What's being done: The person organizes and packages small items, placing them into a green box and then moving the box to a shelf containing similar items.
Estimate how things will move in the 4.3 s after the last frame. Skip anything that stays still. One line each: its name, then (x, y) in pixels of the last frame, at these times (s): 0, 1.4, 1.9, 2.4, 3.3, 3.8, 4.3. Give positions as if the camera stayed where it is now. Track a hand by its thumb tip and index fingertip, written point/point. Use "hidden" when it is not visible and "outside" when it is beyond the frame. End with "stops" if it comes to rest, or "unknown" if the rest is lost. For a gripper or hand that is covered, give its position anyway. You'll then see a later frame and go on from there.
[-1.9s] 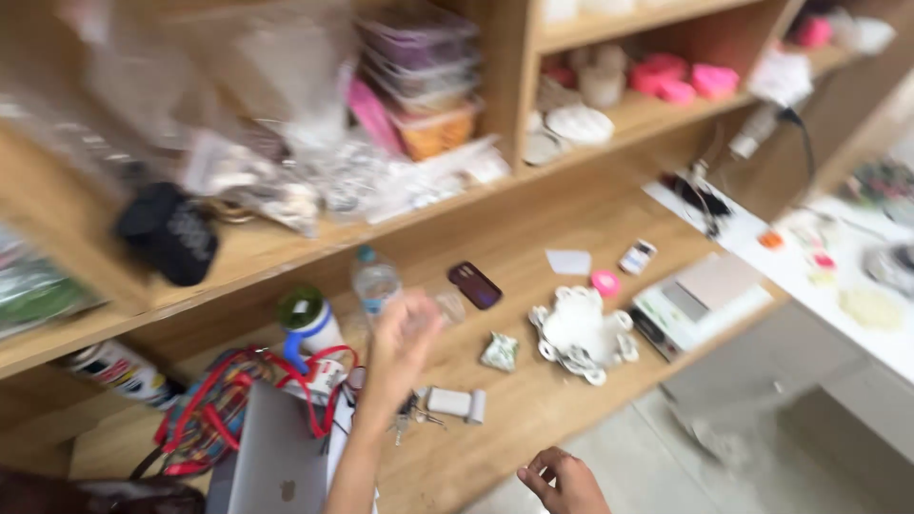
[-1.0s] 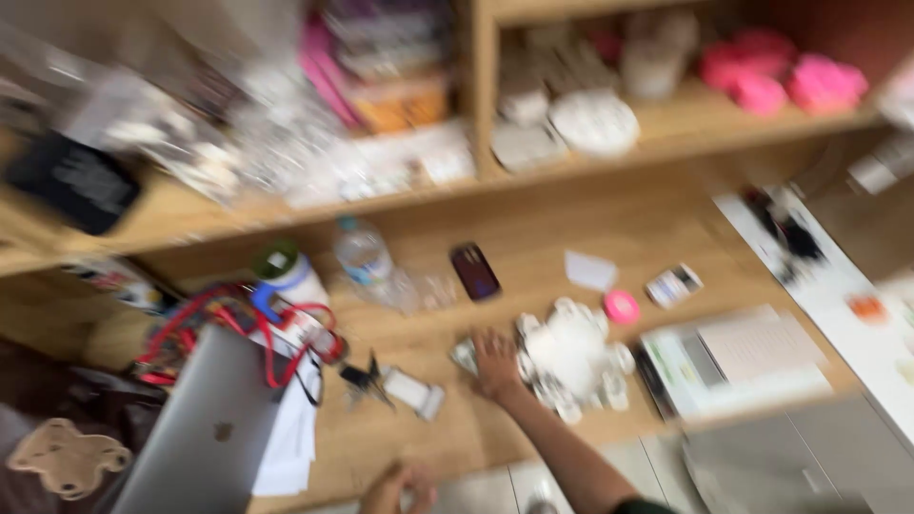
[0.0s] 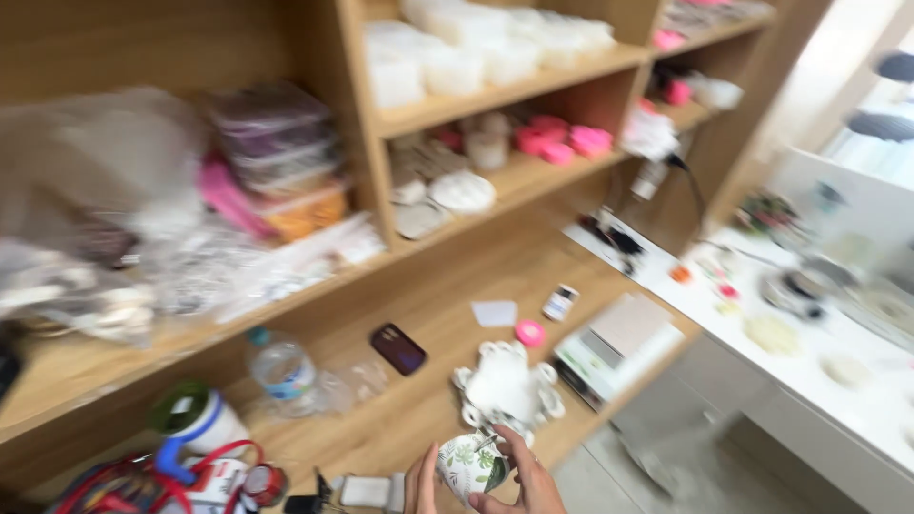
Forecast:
green and white leaf-print gift box: (473, 464) (724, 271) (694, 303) (700, 276) stops
green and white leaf-print gift box: (503, 383) (503, 383) (503, 383) (503, 383) (506, 376) (512, 361) (526, 352)

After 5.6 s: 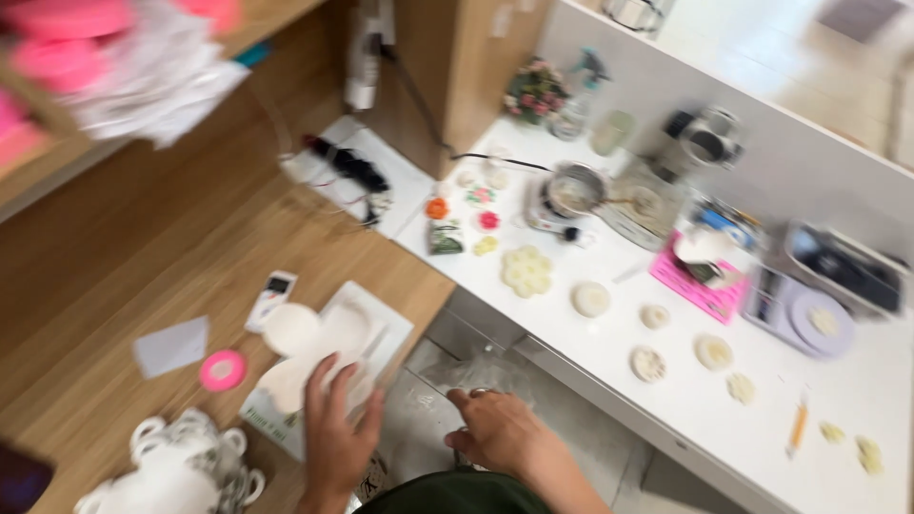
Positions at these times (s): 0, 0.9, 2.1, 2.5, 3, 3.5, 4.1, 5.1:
white flower-shaped wax piece: (493, 177) (493, 177) (493, 177) (493, 177) (493, 177) (493, 177) (495, 180) (488, 300)
small yellow wax flower: (867, 447) (867, 447) (867, 447) (771, 373) (657, 284) (619, 275) (578, 266) (578, 266)
small yellow wax flower: (871, 463) (871, 463) (858, 466) (770, 393) (661, 302) (627, 290) (591, 278) (591, 278)
left hand: (379, 394)/(353, 368) (458, 348)/(452, 337) (398, 445)/(394, 419) (515, 463)/(515, 444) (528, 365)/(523, 348) (493, 204)/(488, 188) (497, 195)/(488, 174) (487, 282)/(451, 233)
right hand: (452, 441)/(454, 394) (693, 393)/(726, 391) (828, 467)/(875, 461) (812, 445)/(821, 442) (640, 298)/(647, 281) (568, 275)/(565, 262) (583, 318)/(594, 307) (491, 269)/(464, 273)

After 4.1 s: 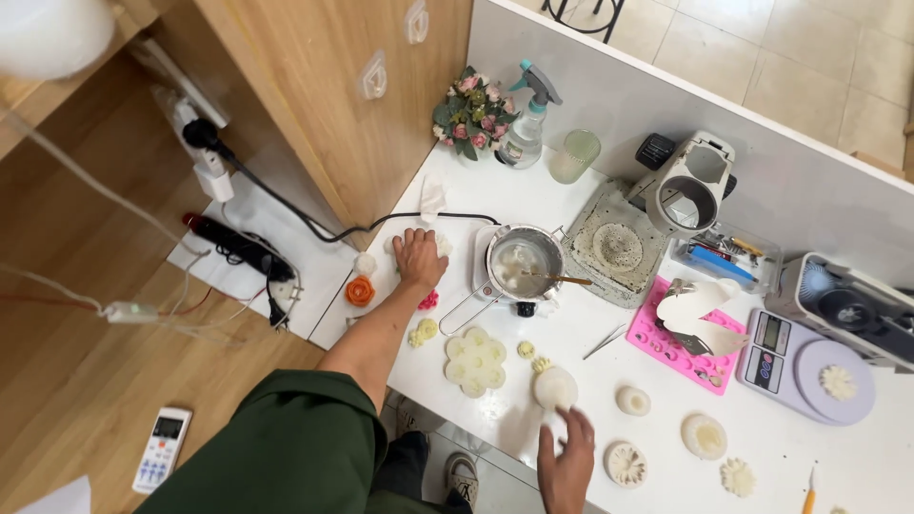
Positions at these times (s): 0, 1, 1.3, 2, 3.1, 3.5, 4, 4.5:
white flower-shaped wax piece: (440, 246) (391, 510) outside outside outside outside outside outside
left hand: (444, 263)/(431, 239) outside outside outside outside outside outside outside
right hand: (546, 429)/(561, 410) (402, 430)/(375, 428) (330, 444)/(306, 440) outside outside outside (239, 501)/(240, 510) outside/(195, 472)

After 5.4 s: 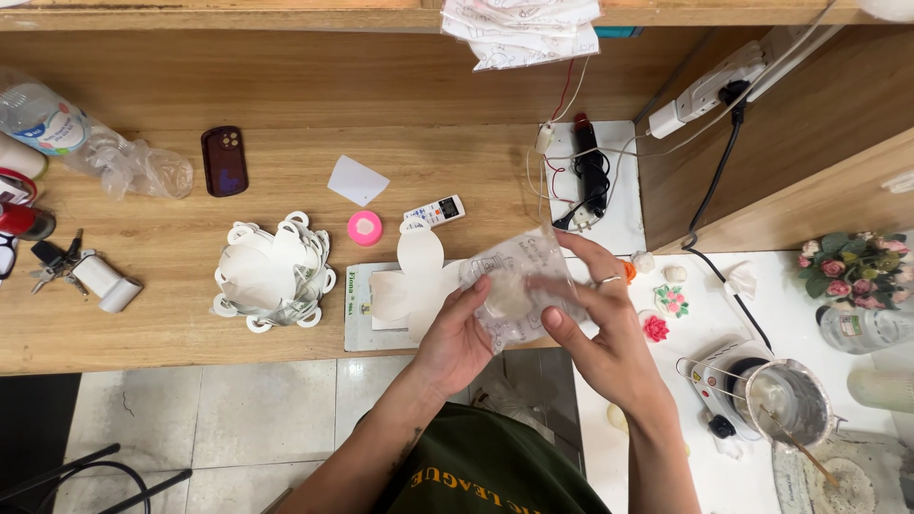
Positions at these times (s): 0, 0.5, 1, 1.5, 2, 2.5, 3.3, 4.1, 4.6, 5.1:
white flower-shaped wax piece: (508, 296) (530, 301) (539, 278) (535, 260) (507, 263) (483, 264) (487, 293) (471, 281) (493, 280) (528, 252)
small printed translucent bag: (520, 287) (538, 284) (545, 260) (532, 254) (515, 231) (499, 250) (513, 285) (481, 263) (494, 264) (532, 240)
left hand: (480, 276)/(518, 261) (487, 283)/(508, 260) (511, 246)/(521, 201) (505, 237)/(507, 218) (458, 246)/(483, 229) (447, 244)/(469, 250) (501, 304)/(493, 285) (478, 302)/(461, 250) (492, 251)/(488, 203) (500, 222)/(505, 207)
right hand: (543, 314)/(534, 288) (599, 269)/(616, 263) (585, 267)/(620, 194) (572, 256)/(571, 241) (583, 250)/(564, 247) (539, 254)/(525, 262) (563, 245)/(567, 230) (519, 257)/(516, 257) (523, 268)/(526, 261) (581, 243)/(584, 252)

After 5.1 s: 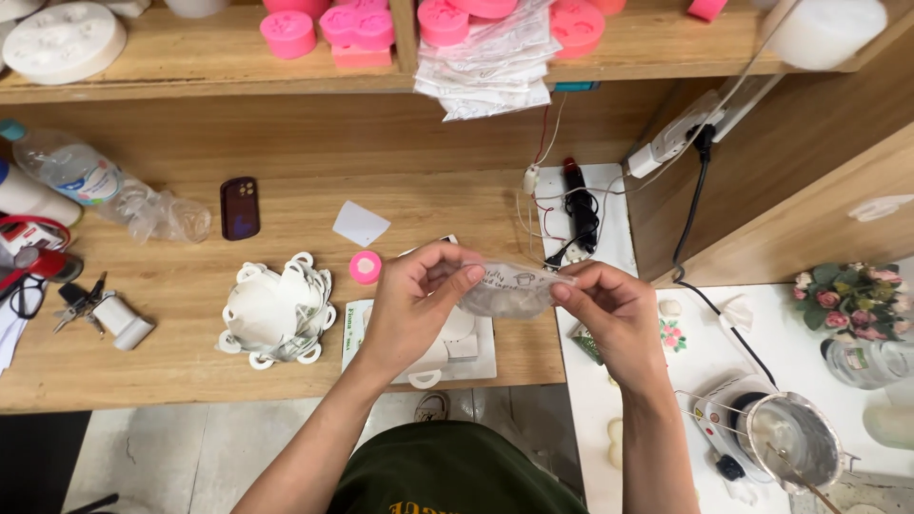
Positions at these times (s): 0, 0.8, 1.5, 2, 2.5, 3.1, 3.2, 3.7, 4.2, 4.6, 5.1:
green and white leaf-print gift box: (446, 340) (446, 340) (446, 340) (446, 340) (446, 340) (446, 340) (446, 340) (446, 340) (395, 309) (418, 307) (410, 317)
white flower-shaped wax piece: (507, 300) (511, 313) (481, 362) (428, 293) (415, 323) (420, 330) (422, 330) (429, 330) (428, 323) hidden hidden
small printed translucent bag: (510, 288) (508, 296) (479, 346) (427, 283) (414, 320) (419, 329) (422, 328) (428, 329) (428, 323) hidden hidden
left hand: (477, 273)/(482, 259) (480, 302)/(487, 258) (478, 291)/(482, 282) (413, 290)/(426, 287) (402, 313)/(405, 310) (414, 338)/(404, 324) (417, 334)/(405, 320) (419, 323)/(405, 321) (408, 291)/(412, 250) (435, 325)/(429, 311) (434, 323)/(431, 321)
right hand: (558, 290)/(561, 298) (555, 288)/(551, 255) (496, 326)/(494, 315) (450, 290)/(447, 285) (424, 311)/(440, 322) (424, 313)/(432, 303) (433, 320)/(443, 316) (442, 317)/(449, 298) (446, 370)/(443, 359) (452, 319)/(458, 310) (470, 322)/(463, 305)

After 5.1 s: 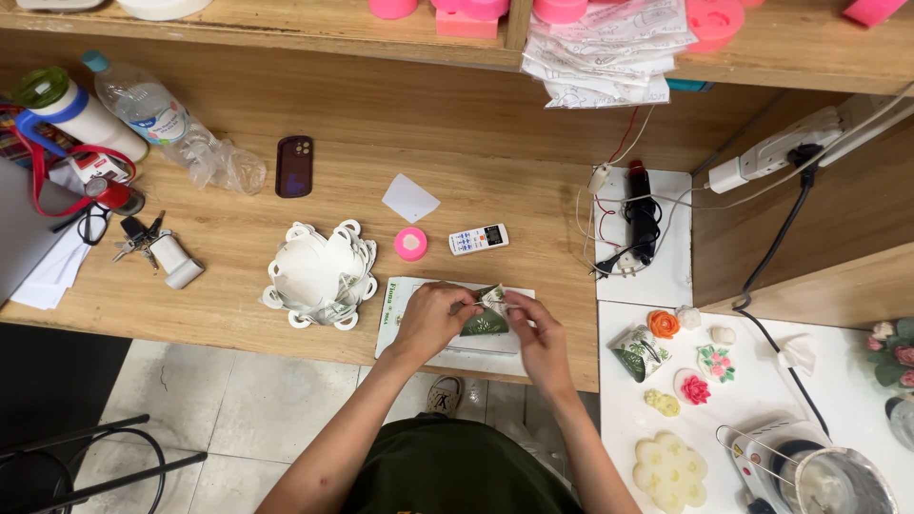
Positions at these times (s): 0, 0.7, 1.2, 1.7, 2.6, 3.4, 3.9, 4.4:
left hand: (478, 309)/(475, 307) (483, 313)/(475, 312) (488, 312)/(478, 310) (491, 323)/(489, 296) (460, 316)/(463, 295) (477, 305)/(478, 300) (485, 324)/(457, 287) (488, 333)/(445, 285)
right hand: (514, 313)/(508, 294) (502, 314)/(499, 304) (515, 307)/(507, 303) (500, 310)/(500, 303) (498, 311)/(498, 297) (494, 310)/(493, 299) (503, 330)/(507, 296) (552, 332)/(562, 309)

